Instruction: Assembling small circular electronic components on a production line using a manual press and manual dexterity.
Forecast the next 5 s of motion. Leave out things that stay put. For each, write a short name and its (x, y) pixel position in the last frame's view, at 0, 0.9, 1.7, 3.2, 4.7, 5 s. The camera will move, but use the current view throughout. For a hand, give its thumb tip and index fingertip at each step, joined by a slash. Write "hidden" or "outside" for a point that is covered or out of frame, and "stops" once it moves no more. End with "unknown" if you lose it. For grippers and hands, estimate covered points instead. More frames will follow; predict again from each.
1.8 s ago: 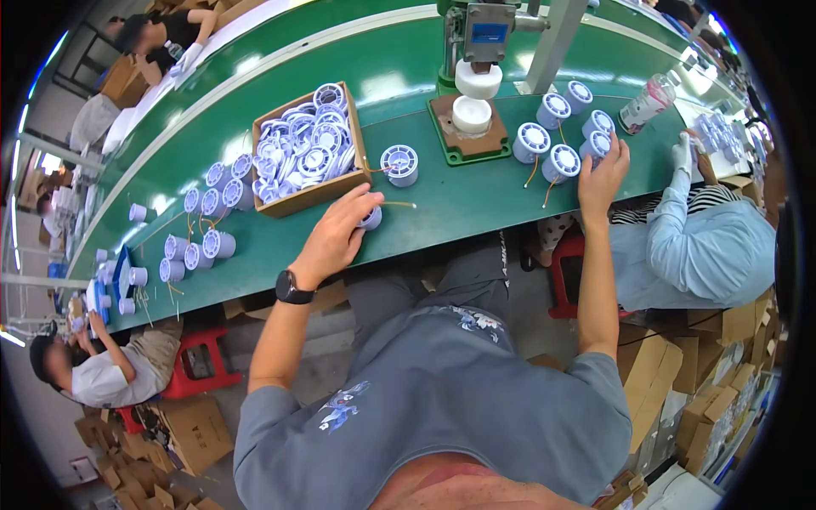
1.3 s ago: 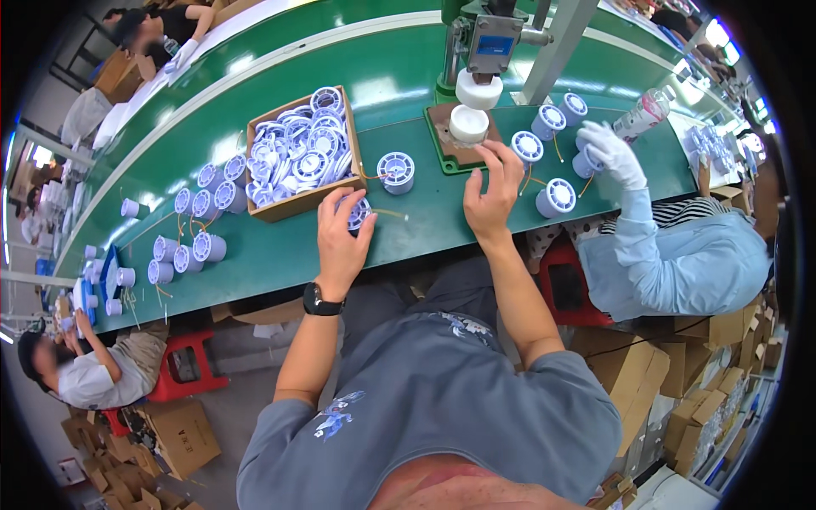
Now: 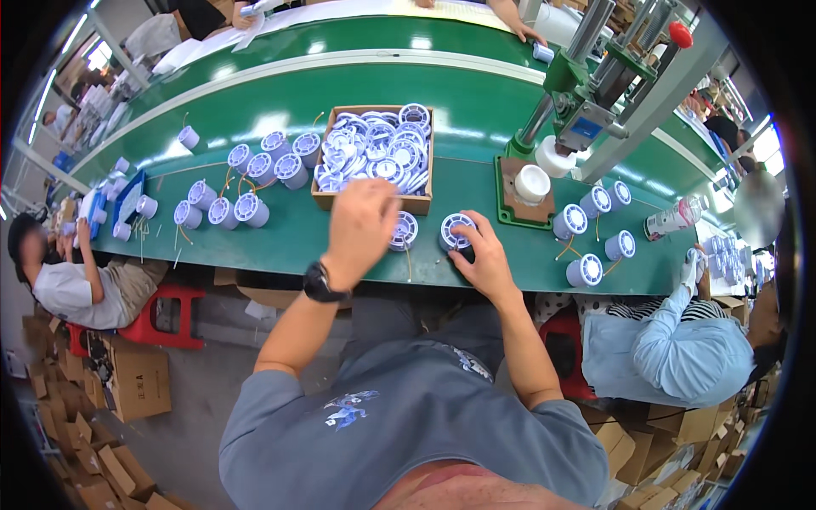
small white disc: hidden (342, 262) (360, 230) (368, 229) (397, 226) (414, 236)
small white disc: hidden hidden (490, 241) (446, 229) (451, 229) (454, 235)
left hand: (395, 206)/(394, 191) (328, 201)/(331, 196) (362, 243)/(353, 234) (377, 238)/(367, 216) (408, 248)/(393, 202) (410, 248)/(399, 205)
right hand: (454, 252)/(458, 230) (385, 164)/(385, 160) (496, 241)/(494, 235) (447, 245)/(450, 230) (437, 253)/(454, 213) (452, 260)/(468, 220)

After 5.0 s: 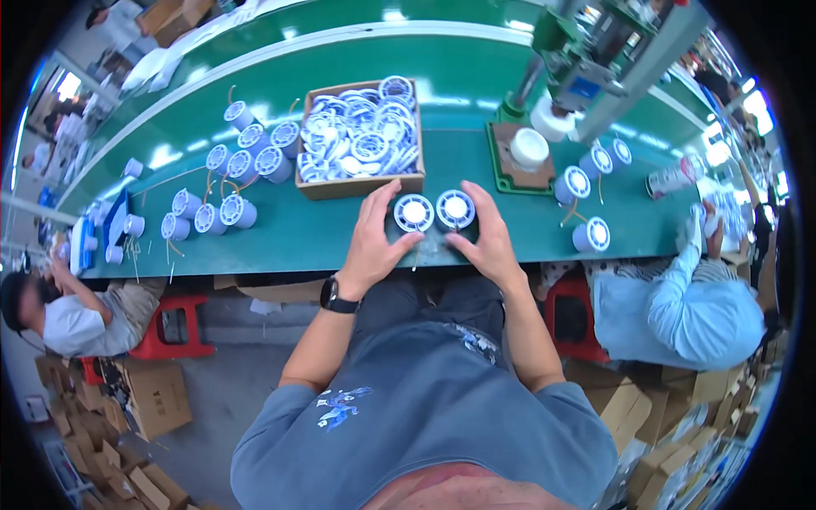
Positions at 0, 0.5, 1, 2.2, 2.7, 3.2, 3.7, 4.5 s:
lavender cylindrical housing with wires: (238, 115) (250, 118) (271, 160) (284, 213) stops
slotted lavender ring cover: hidden hidden (394, 117) (486, 201) (481, 221) (483, 218) stops
slotted lavender ring cover: hidden hidden hidden hidden (388, 119) (372, 234) (376, 237) (412, 211)
left hand: (410, 225)/(394, 182) (257, 104)/(244, 97) (278, 172)/(279, 138) (285, 218)/(298, 188) (383, 125)/(381, 109) (366, 237)/(372, 213) (383, 254)/(370, 220) (428, 225)/(406, 187)
right hand: (455, 233)/(467, 190) (382, 155)/(365, 148) (389, 136)/(381, 119) (488, 221)/(488, 198) (479, 236)/(479, 198) (475, 239)/(478, 198) (487, 239)/(490, 202) (483, 236)/(493, 205)

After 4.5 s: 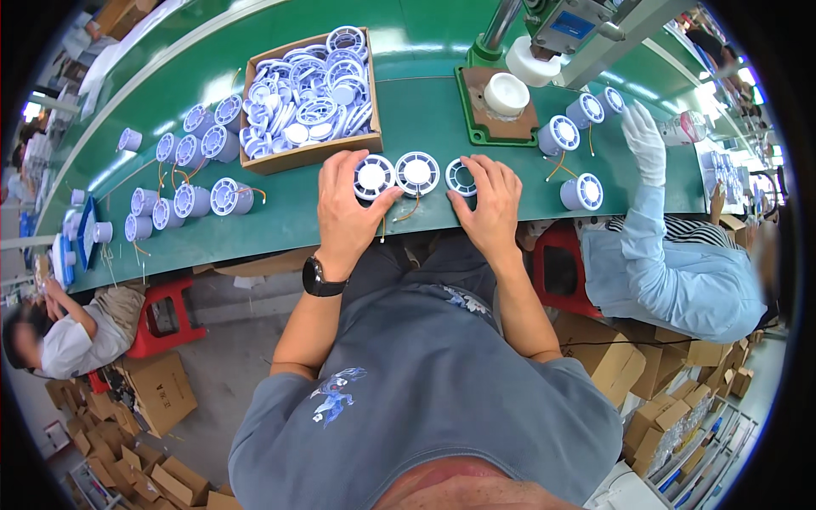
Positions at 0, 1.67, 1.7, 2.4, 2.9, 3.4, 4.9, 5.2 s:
lavender cylindrical housing with wires: (372, 178) (372, 178) (372, 178) (372, 178) (372, 178) (372, 178) (413, 148) (485, 81)
lavender cylindrical housing with wires: (417, 173) (421, 181) (427, 184) (487, 88) (507, 85) (505, 86) (618, 127) (614, 154)
small white disc: (371, 175) (371, 175) (371, 175) (371, 175) (371, 175) (371, 175) (411, 146) (487, 75)
small white disc: (417, 172) (421, 178) (427, 182) (488, 84) hidden hidden (621, 127) (620, 151)
slotted lavender ring cover: (462, 176) (421, 178) (427, 182) (489, 84) hidden hidden (621, 128) (620, 151)
slotted lavender ring cover: (372, 176) (347, 176) (347, 176) (347, 176) (347, 176) (347, 176) (413, 146) (485, 75)
press lever with red knob: hidden hidden hidden hidden outside (611, 107) outside outside
left hand: (392, 189)/(362, 150) (405, 229)/(390, 186) (416, 229)/(402, 186) (503, 107)/(481, 70) (520, 103)/(508, 69) (519, 110)/(506, 65) (430, 167)/(406, 120) (503, 91)/(485, 58)
right hand: (456, 195)/(466, 161) (424, 205)/(426, 142) (428, 207)/(430, 144) (561, 153)/(587, 113) unknown

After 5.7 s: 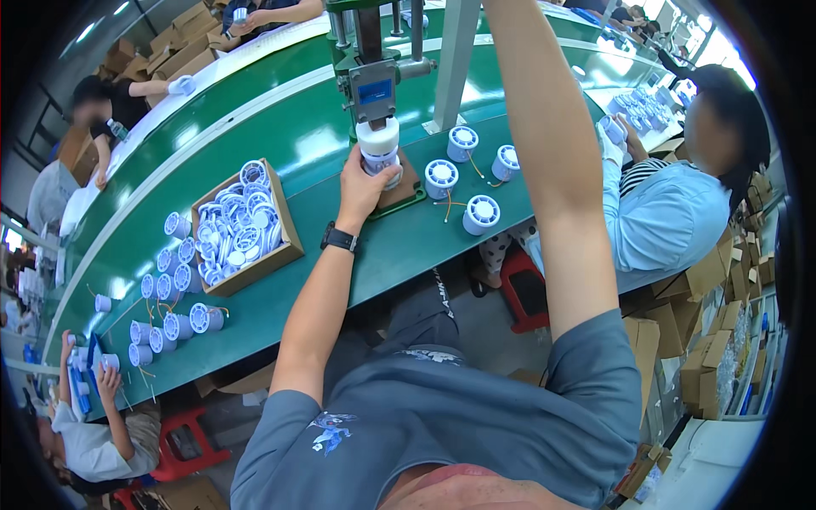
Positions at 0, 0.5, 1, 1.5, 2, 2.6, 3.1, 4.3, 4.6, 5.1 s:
lavender cylindrical housing with wires: (377, 157) (388, 165) (384, 162) (386, 161) (398, 155) (438, 142) stops
lavender cylindrical housing with wires: (207, 317) (207, 317) (207, 317) (207, 317) (207, 317) (207, 317) (207, 317) (297, 291) (295, 290) (284, 283)
lavender cylindrical housing with wires: (177, 226) (177, 226) (177, 226) (240, 255) (303, 282) (294, 280) (295, 279) (324, 269) stops
slotted lavender ring cover: hidden hidden hidden hidden (398, 149) (436, 140) stops
press lever with red knob: (417, 28) (453, 139) (415, 8) (342, 27) stops
left hand: (397, 168)/(378, 145) (402, 171)/(380, 143) (378, 166)/(351, 135) (210, 194)/(198, 201) (307, 295)/(301, 263) (309, 285)/(286, 258) (237, 311)/(212, 303) (315, 298)/(294, 264) (314, 300)/(295, 264) (335, 282)/(313, 249)
right hand: outside (493, 215)/(480, 198) outside (374, 169)/(401, 125) (385, 168)/(415, 128) (433, 155)/(434, 130) (418, 177)/(414, 156) (341, 286)/(318, 265) (354, 270)/(336, 247) (353, 266)/(351, 262)

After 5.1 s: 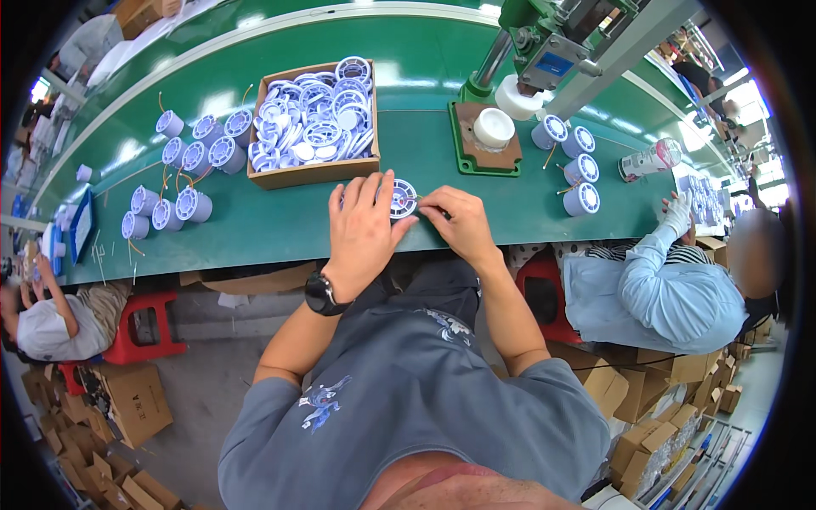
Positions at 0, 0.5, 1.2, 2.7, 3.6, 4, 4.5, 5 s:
lavender cylindrical housing with wires: (399, 199) (381, 195) stops
lavender cylindrical housing with wires: (168, 124) (168, 124) (168, 124) (168, 124) (168, 124) (168, 124) (209, 81) (231, 61)
small white disc: hidden hidden hidden (307, 221) (346, 195) stops
small white disc: hidden hidden hidden (380, 112) (408, 182) (385, 186) stops
left hand: (400, 218)/(395, 176) (381, 216)/(386, 178) (385, 206)/(388, 175) (305, 222)/(306, 207) (344, 208)/(345, 187) (349, 215)/(347, 187) (259, 72)/(264, 57) (234, 70)/(233, 42)
right hand: (423, 210)/(424, 205) (405, 236)/(403, 231) (340, 136)/(330, 128) (393, 116)/(384, 103) (409, 196)/(410, 185) (388, 203)/(388, 192) (361, 81)/(358, 70) (355, 84)/(354, 82)

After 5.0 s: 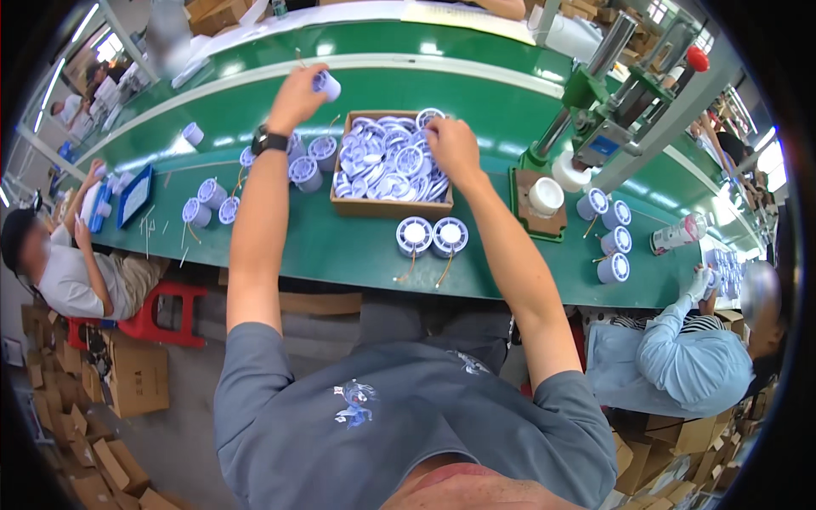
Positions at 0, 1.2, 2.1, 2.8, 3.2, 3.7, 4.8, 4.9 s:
lavender cylindrical housing with wires: (449, 236) (449, 236) (449, 236) (449, 236) (449, 236) (448, 234) (491, 263) (490, 266)
lavender cylindrical housing with wires: (326, 87) (295, 212) stops
small white disc: (450, 233) (450, 233) (450, 233) (450, 233) (450, 233) (449, 231) (491, 262) (490, 265)
slotted lavender ring cover: hidden (364, 136) (376, 252) (412, 232) stops
slotted lavender ring cover: (431, 122) (480, 247) (486, 264) (488, 258) (470, 240) (447, 232) (488, 262) (486, 265)
slotted lavender ring cover: hidden (481, 250) (477, 233) stops
left hand: (322, 95)/(326, 69) (361, 139)/(365, 119) (382, 271)/(372, 234) (408, 251)/(408, 206) (413, 255)/(409, 209) (377, 256)/(364, 219) (494, 287)/(490, 244) (493, 287)/(490, 245)
right hand: (430, 134)/(429, 133) (494, 269)/(496, 255) (483, 276)/(494, 245) (482, 277)/(496, 242) (464, 263)/(481, 218) (446, 257)/(455, 200) (515, 280)/(542, 236) (505, 285)/(526, 238)

